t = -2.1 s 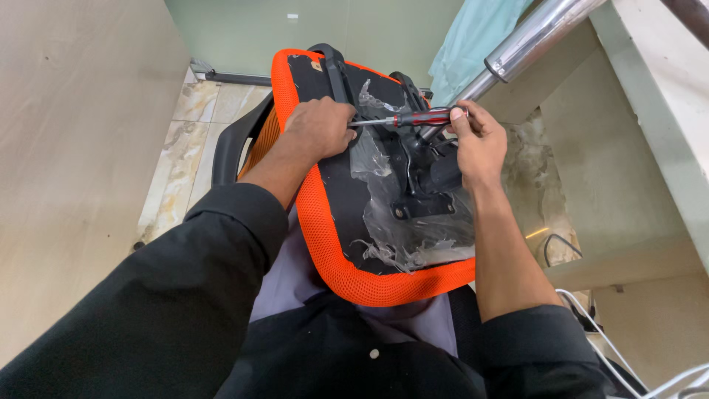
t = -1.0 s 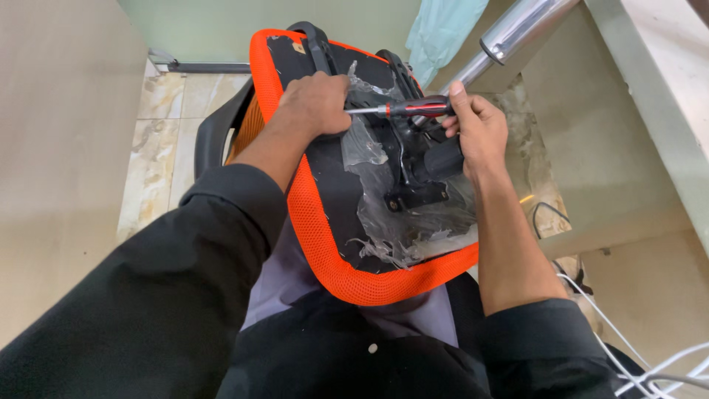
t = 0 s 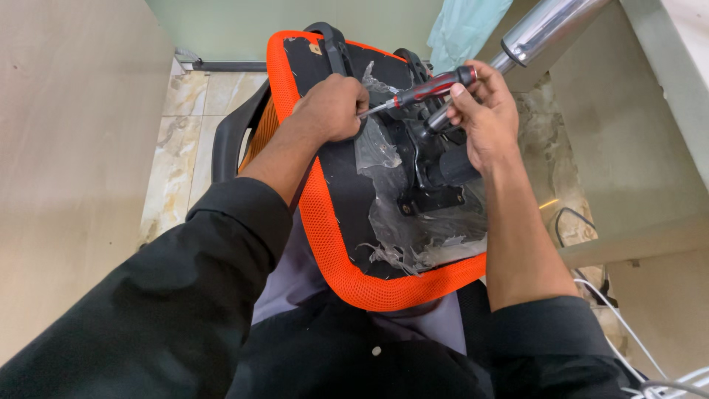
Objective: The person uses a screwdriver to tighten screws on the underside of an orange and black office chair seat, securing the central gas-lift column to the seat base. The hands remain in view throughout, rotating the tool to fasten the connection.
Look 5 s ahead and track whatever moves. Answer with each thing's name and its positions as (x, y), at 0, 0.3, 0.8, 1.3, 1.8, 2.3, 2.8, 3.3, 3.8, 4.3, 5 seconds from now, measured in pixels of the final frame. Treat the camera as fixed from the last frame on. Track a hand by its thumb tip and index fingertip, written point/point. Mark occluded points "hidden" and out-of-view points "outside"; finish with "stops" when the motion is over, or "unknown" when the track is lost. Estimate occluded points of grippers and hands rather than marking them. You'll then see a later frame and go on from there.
red and black screwdriver: (419, 93) (421, 100) (431, 97) (423, 106) (422, 104) (419, 109) (423, 109) (423, 111) (428, 108) (431, 104) (426, 109)
left hand: (349, 119)/(361, 114) (364, 125)/(363, 115) (368, 112)/(369, 107) (360, 121)/(368, 115) (363, 124)/(368, 116) (361, 122)/(367, 117) (364, 123)/(358, 115) (360, 114)/(363, 108) (381, 126)/(360, 113) (386, 116)/(381, 116) (379, 117)/(379, 111)
right hand: (456, 89)/(464, 68) (457, 96)/(467, 75) (469, 96)/(480, 75) (465, 98)/(468, 85) (472, 101)/(472, 89) (464, 100)/(465, 85) (472, 100)/(473, 91) (476, 94)/(460, 108) (481, 93)/(470, 101) (474, 112)/(477, 91) (465, 105)/(465, 90)

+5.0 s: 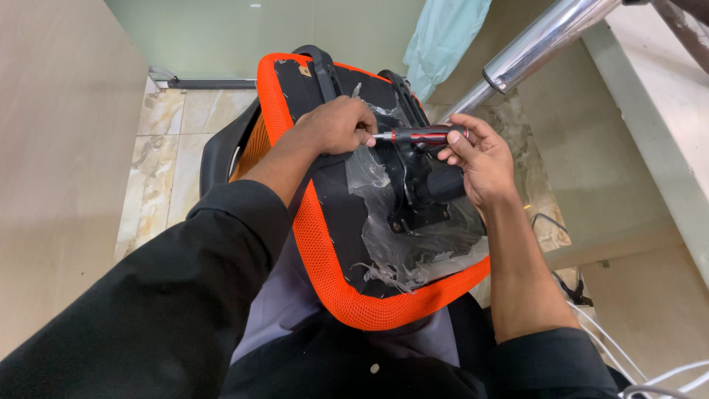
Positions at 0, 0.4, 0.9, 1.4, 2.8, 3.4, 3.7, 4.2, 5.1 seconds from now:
red and black screwdriver: (414, 135) (415, 135) (415, 137) (413, 134) (412, 134) (412, 135) (411, 138) (413, 138) (408, 163)
left hand: (370, 144)/(370, 137) (367, 150)/(370, 140) (367, 146)/(369, 140) (365, 149)/(366, 138) (362, 144)/(364, 137) (363, 145)/(368, 139) (365, 153)/(365, 143) (367, 148)/(367, 142) (361, 157)/(359, 147)
right hand: (452, 132)/(450, 117) (450, 137)/(450, 122) (458, 138)/(456, 123) (458, 130)/(451, 122) (453, 134)/(453, 124) (458, 137)/(472, 129) (464, 118)/(456, 135) (444, 134)/(445, 125) (421, 172)/(430, 161)

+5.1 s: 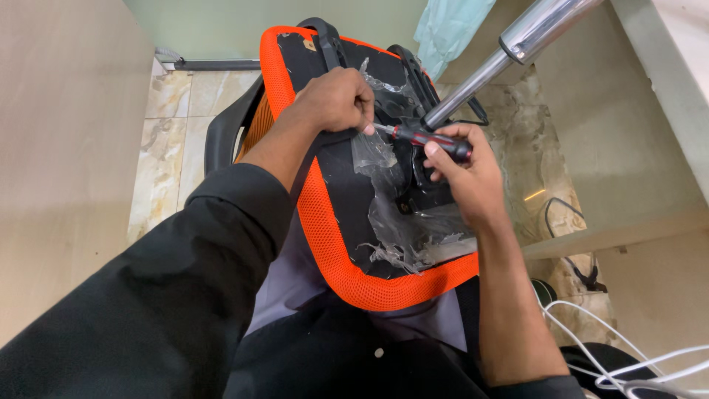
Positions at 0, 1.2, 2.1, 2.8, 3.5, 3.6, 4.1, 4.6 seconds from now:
red and black screwdriver: (417, 137) (414, 125) (409, 122) (406, 124) (414, 124) (412, 126) (412, 125) (413, 119)
left hand: (367, 132)/(366, 122) (359, 126)/(349, 104) (358, 127)/(347, 99) (356, 126)/(349, 106) (353, 125)/(353, 109) (354, 131)/(351, 110) (345, 131)/(349, 108) (347, 134)/(349, 106)
right hand: (430, 147)/(440, 135) (442, 123)/(448, 120) (433, 117)/(444, 111) (426, 132)/(438, 107) (430, 132)/(447, 111) (429, 138)/(441, 112) (432, 132)/(450, 111) (434, 127)/(450, 103)

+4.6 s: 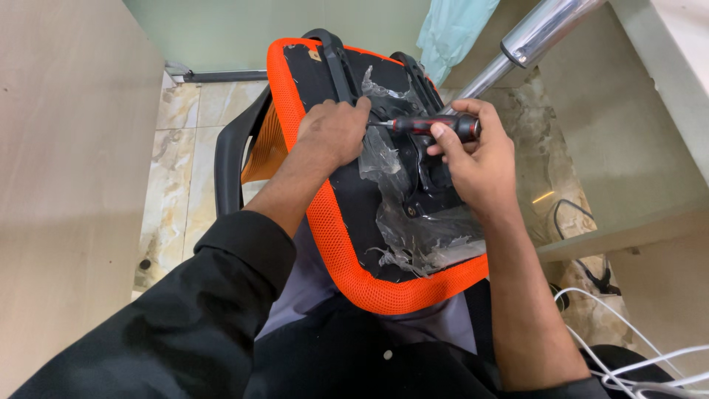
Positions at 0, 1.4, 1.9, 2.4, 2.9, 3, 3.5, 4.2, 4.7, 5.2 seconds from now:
red and black screwdriver: (419, 125) (412, 125) (412, 125) (414, 120) (415, 122) (415, 124) (415, 119) (418, 120) (415, 116) (402, 121)
right hand: (439, 132)/(454, 109) (431, 129)/(451, 97) (431, 124)/(453, 97) (433, 115)/(457, 97) (432, 121)/(450, 100) (438, 128)/(448, 91) (436, 123)/(451, 81) (438, 116)/(459, 95) (433, 110)/(470, 79) (405, 129)/(422, 91)

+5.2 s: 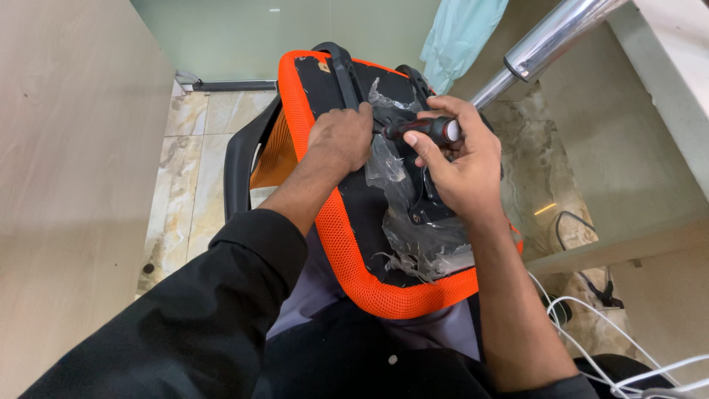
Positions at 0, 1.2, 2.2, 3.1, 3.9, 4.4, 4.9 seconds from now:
right hand: (415, 138)/(432, 102) (427, 131)/(446, 92) (435, 122)/(456, 117) (429, 129)/(452, 104) (433, 125)/(449, 106) (427, 123)/(446, 95) (422, 131)/(459, 83)

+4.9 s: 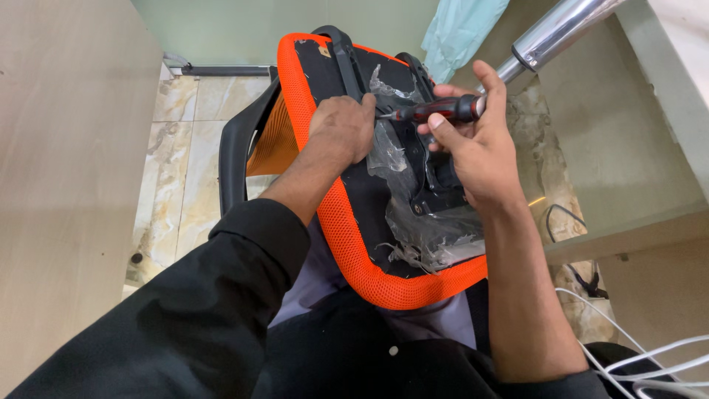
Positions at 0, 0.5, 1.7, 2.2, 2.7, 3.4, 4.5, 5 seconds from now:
red and black screwdriver: (423, 112) (421, 115) (420, 127) (434, 150) (437, 161) (435, 172) (441, 151) (435, 141)
orange and black office chair: (404, 176) (404, 177) (406, 185) (419, 202) (430, 211) stops
left hand: (358, 130)/(360, 109) (357, 129)/(357, 108) (352, 145)/(346, 124) (356, 163)/(349, 143) (359, 178)/(356, 156) (364, 172)/(350, 151) (362, 169)/(358, 163) (366, 172)/(364, 162)
right hand: (437, 119)/(476, 70) (434, 121)/(456, 76) (437, 118)/(451, 103) (456, 145)/(469, 127) (465, 153)/(477, 131) (460, 171)/(476, 151) (469, 143)/(472, 112) (459, 136)/(468, 118)

